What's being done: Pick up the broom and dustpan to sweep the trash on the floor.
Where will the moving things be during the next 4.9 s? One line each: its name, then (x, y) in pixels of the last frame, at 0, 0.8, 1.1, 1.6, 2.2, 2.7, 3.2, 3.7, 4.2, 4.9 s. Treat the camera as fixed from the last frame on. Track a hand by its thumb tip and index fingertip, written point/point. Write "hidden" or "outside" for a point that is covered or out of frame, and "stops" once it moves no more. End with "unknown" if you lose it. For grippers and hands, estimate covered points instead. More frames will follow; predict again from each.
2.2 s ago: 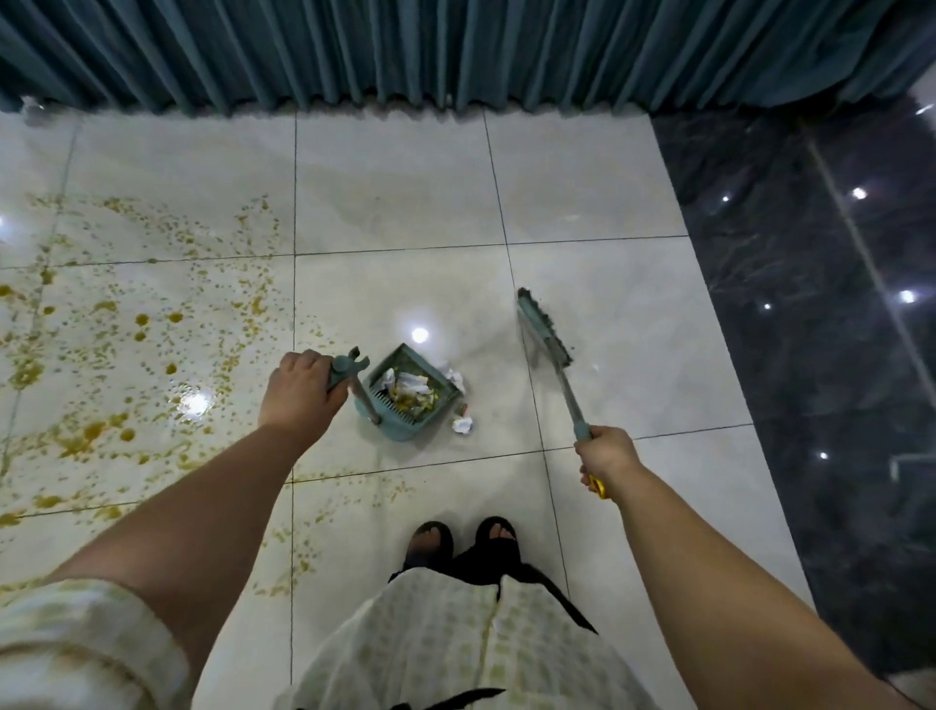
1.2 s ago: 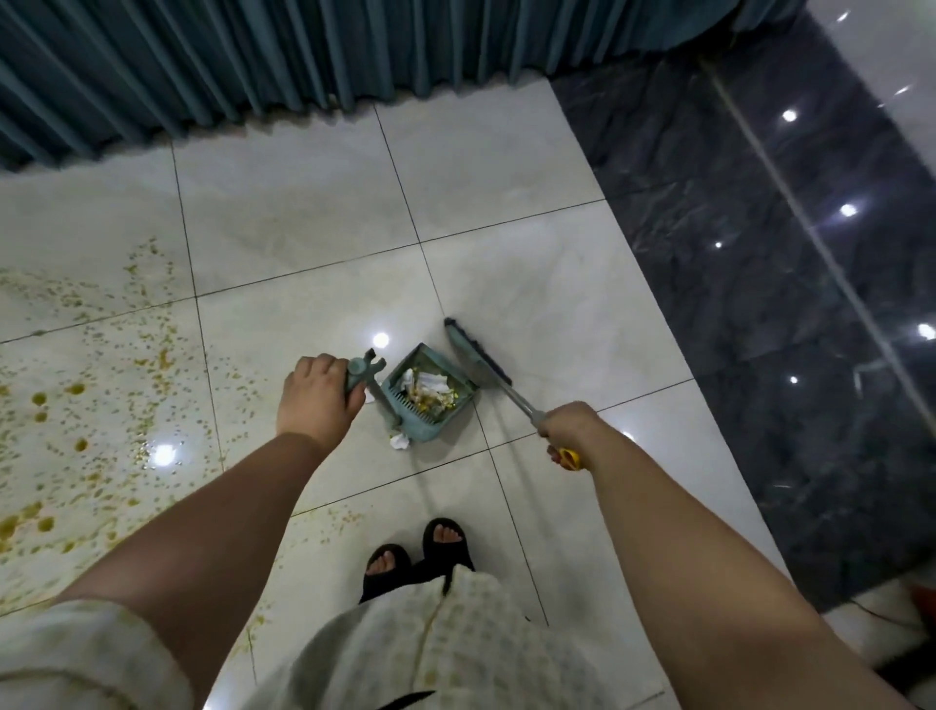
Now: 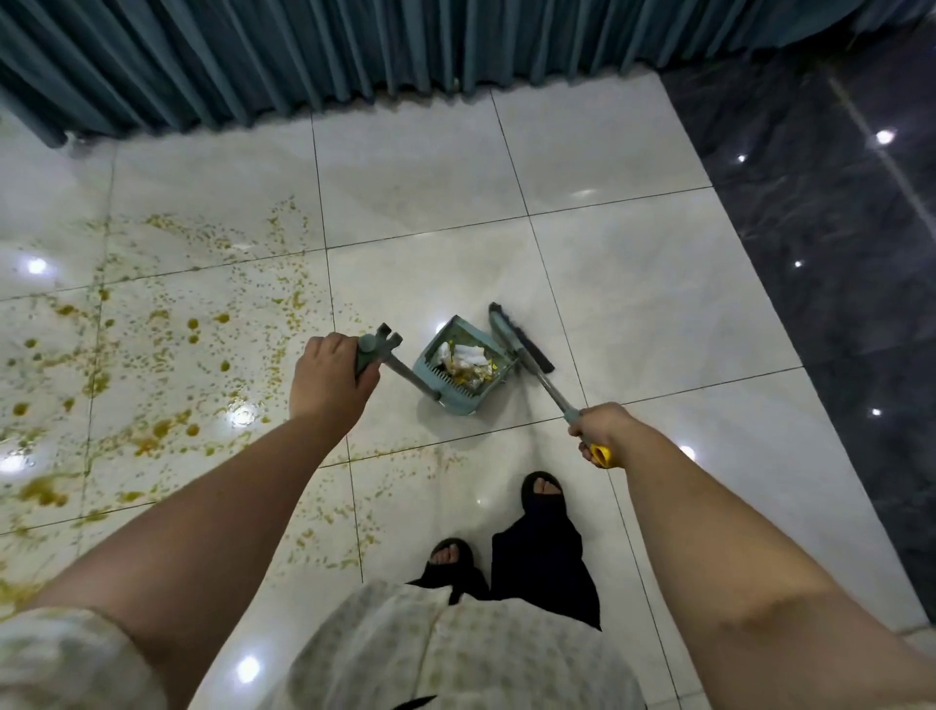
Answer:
teal long-handled dustpan: (455, 367) (367, 420) (359, 437) (310, 450) (355, 476) (468, 418) (499, 382) (375, 405) (372, 362) (459, 350)
teal broom with yellow tip: (546, 384) (504, 397) (489, 402) (438, 422) (491, 424) (597, 388) (615, 354) (507, 377) (504, 355) (588, 339)
small crumpled white paper ball: (484, 404) (484, 404) (484, 404) (484, 404) (484, 404) (516, 404) (555, 359) stops
white tissue piece: (476, 349) (476, 349) (441, 367) hidden hidden hidden hidden (473, 359) (501, 335) (537, 305)
left hand: (372, 360)/(354, 357) (291, 420)/(271, 414) (283, 425)/(262, 418) (230, 451)/(207, 448) (282, 503)/(258, 510) (386, 445)/(357, 451) (418, 392)/(391, 394) (279, 404)/(259, 402) (293, 358)/(277, 358) (401, 333)/(387, 329)
right hand: (575, 430)/(571, 438) (536, 455)/(534, 449) (537, 446)/(535, 448) (506, 427)/(508, 429) (549, 417)/(556, 426) (664, 404)/(665, 411) (683, 376)/(670, 373) (564, 369)/(564, 381) (568, 356)/(568, 369) (649, 358)/(647, 369)

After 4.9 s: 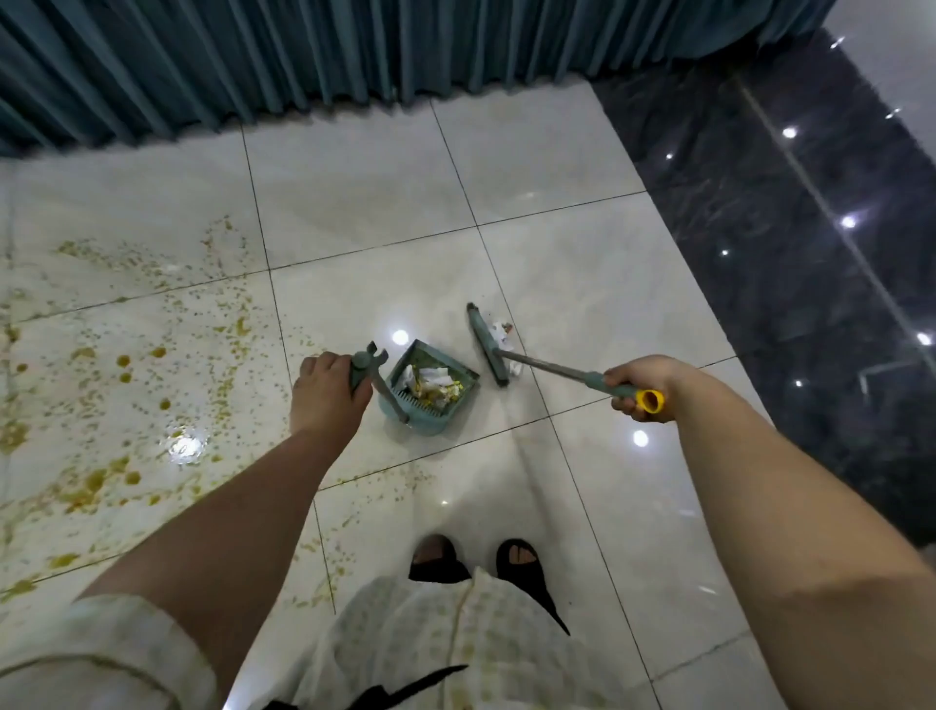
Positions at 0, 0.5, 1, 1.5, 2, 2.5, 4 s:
teal long-handled dustpan: (424, 388) (467, 373) (493, 354) (492, 350) (495, 347) (492, 367) (470, 428)
teal broom with yellow tip: (548, 366) (561, 325) (561, 353) (537, 390) (542, 353) (566, 382) (531, 467)
small crumpled white paper ball: (513, 367) (513, 367) (513, 367) (534, 359) (538, 360) (543, 361) hidden
white tissue piece: (497, 337) (522, 316) (529, 313) (512, 325) (494, 338) (494, 355) hidden
left hand: (363, 377)/(348, 373) (430, 355)/(414, 356) (462, 319)/(446, 324) (472, 305)/(449, 302) (469, 306)/(447, 305) (461, 335)/(445, 329) (453, 371)/(434, 360)
right hand: (606, 383)/(606, 392) (594, 383)/(586, 364) (591, 410)/(576, 391) (577, 453)/(561, 432) (562, 414)/(555, 395) (611, 459)/(601, 429) (573, 535)/(563, 510)

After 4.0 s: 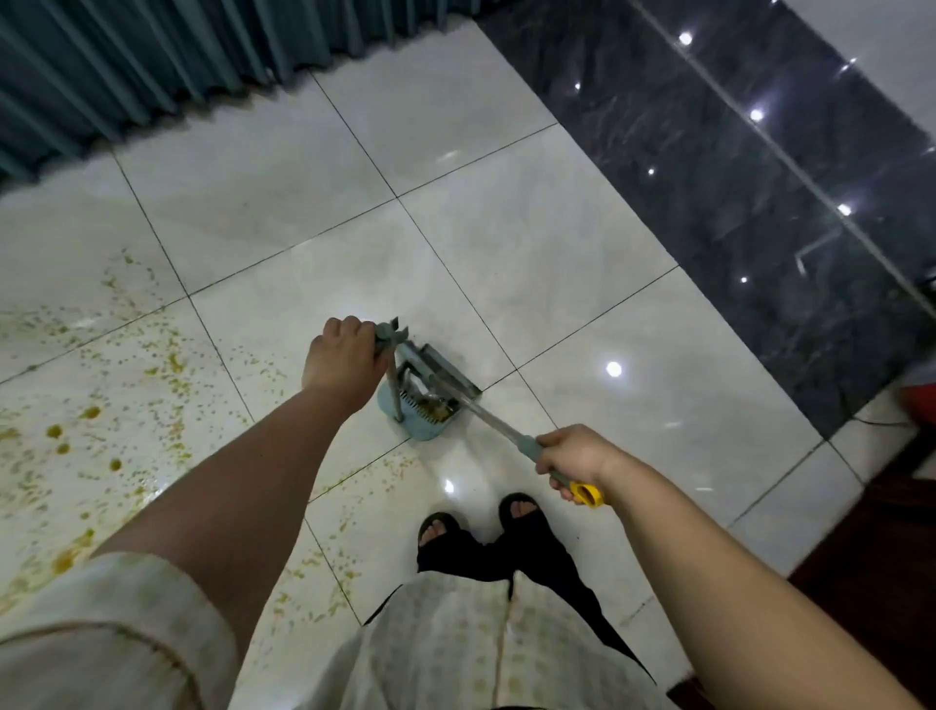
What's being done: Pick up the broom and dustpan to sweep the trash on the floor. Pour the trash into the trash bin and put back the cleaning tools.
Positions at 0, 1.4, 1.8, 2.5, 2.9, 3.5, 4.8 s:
teal long-handled dustpan: (420, 398) (408, 629) outside outside hidden hidden hidden
teal broom with yellow tip: (490, 420) (406, 488) outside outside outside outside outside
white tissue piece: hidden (370, 595) outside outside hidden hidden hidden
left hand: (385, 346)/(364, 339) outside outside unknown
right hand: (544, 474)/(532, 453) (522, 489)/(508, 463) outside/(417, 696) outside outside outside outside

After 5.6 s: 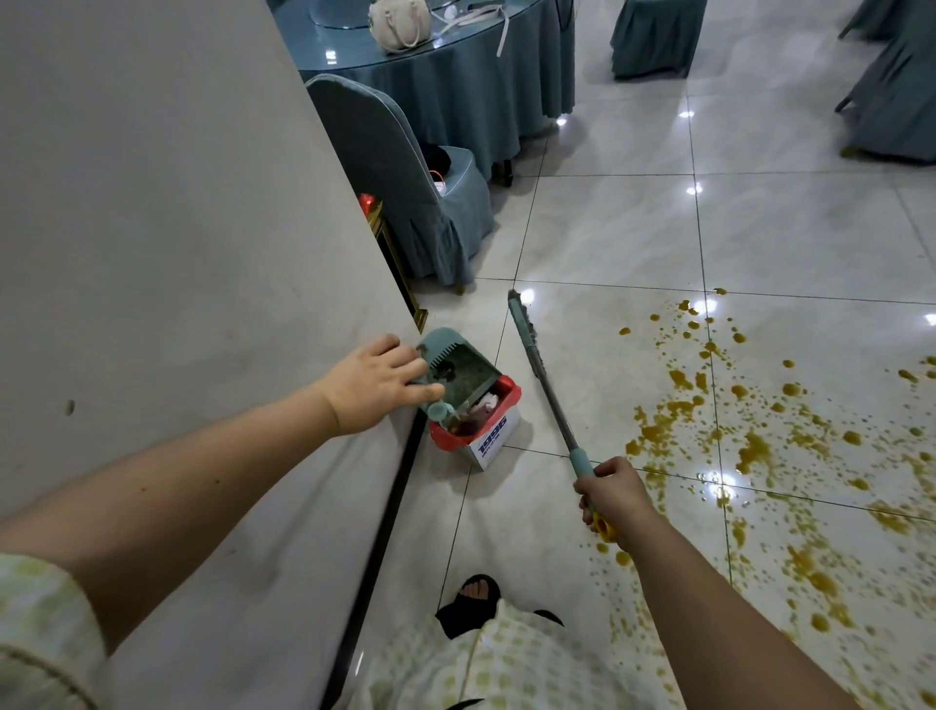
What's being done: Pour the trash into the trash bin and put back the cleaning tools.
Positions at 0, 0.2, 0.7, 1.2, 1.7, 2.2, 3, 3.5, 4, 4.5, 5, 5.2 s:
teal long-handled dustpan: (455, 375) (458, 377) (458, 360) (504, 300) (513, 305) (509, 356) (513, 363) (514, 362) (516, 361) (507, 360) (504, 355) (503, 362)
teal broom with yellow tip: (553, 403) (550, 403) (555, 373) (571, 273) (538, 232) (495, 227) (480, 222) (476, 223) (488, 250) (491, 246) (487, 247) (489, 254)
left hand: (394, 385)/(437, 381) (393, 375)/(435, 368) (382, 240)/(387, 214) (436, 156)/(439, 135) (461, 173)/(462, 165) (454, 216)/(454, 209) (463, 225)/(466, 220) (466, 229)/(483, 213) (465, 232)/(486, 221) (471, 228)/(486, 216) stops
right hand: (583, 489)/(593, 478) (581, 489)/(591, 478) (599, 444)/(611, 436) (608, 297)/(611, 297) (547, 212)/(547, 219) (498, 182)/(487, 177) (475, 171)/(477, 170) (472, 178)/(468, 172) (506, 222)/(506, 217) (457, 258)/(488, 258) (465, 259)/(479, 258) (470, 264)/(479, 258)

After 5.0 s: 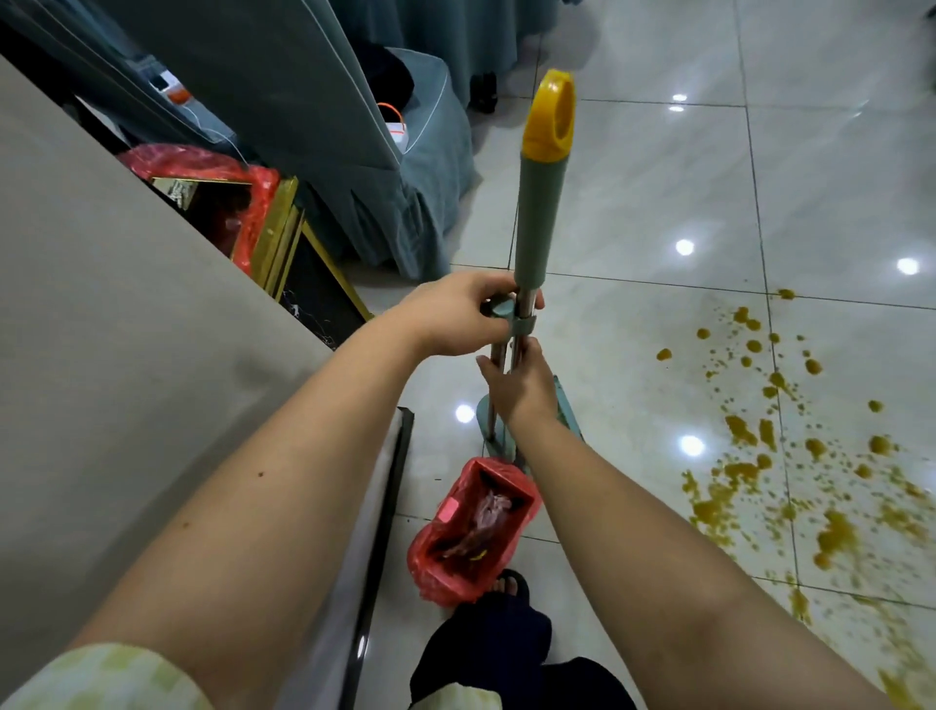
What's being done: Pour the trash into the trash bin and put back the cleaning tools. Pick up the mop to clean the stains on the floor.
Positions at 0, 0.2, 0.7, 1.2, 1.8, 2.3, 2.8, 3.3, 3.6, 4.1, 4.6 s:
teal long-handled dustpan: (512, 416) (508, 419) (546, 419) stops
teal broom with yellow tip: (522, 322) (528, 341) (526, 352) (526, 352) (526, 352) hidden hidden hidden hidden hidden hidden
left hand: (531, 324)/(546, 302) (522, 335)/(541, 302) (500, 422)/(501, 380) outside unknown
right hand: (481, 354)/(505, 344) (498, 381)/(513, 357) (592, 423)/(584, 394) outside unknown

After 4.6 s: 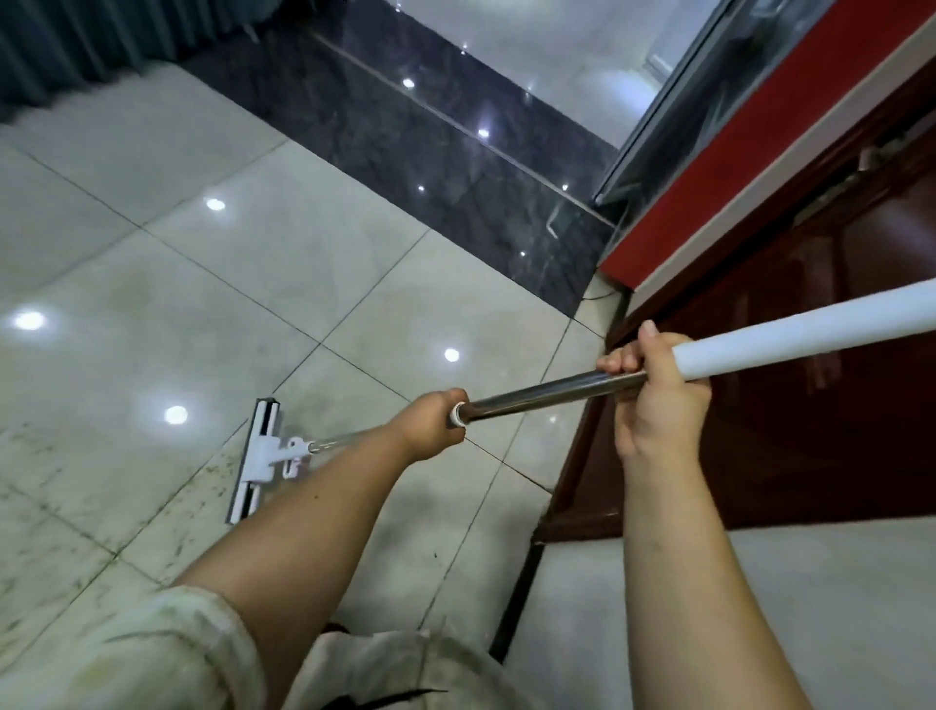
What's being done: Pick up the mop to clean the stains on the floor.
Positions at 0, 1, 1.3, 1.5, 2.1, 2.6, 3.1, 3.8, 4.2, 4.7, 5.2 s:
white and steel sponge mop: (519, 400) (241, 411) (264, 414) (251, 416) (275, 371) (391, 321) (454, 309) (502, 265) (509, 245) (418, 286) (258, 356)
left hand: (460, 430)/(463, 422) (196, 408)/(205, 409) (224, 405)/(237, 402) (222, 405)/(237, 401) (248, 367)/(264, 358) (383, 311)/(382, 313) (450, 305)/(450, 302) (506, 253)/(506, 251) (510, 232)/(520, 228) (416, 279)/(425, 273) (254, 349)/(260, 337)
right hand: (634, 330)/(647, 349) (296, 368)/(275, 354) (299, 347)/(298, 375) (307, 361)/(312, 389) (330, 324)/(344, 317) (467, 264)/(474, 259) (540, 257)/(547, 252) (590, 207)/(593, 199) (595, 184)/(587, 186) (511, 223)/(513, 212) (350, 283)/(346, 276)

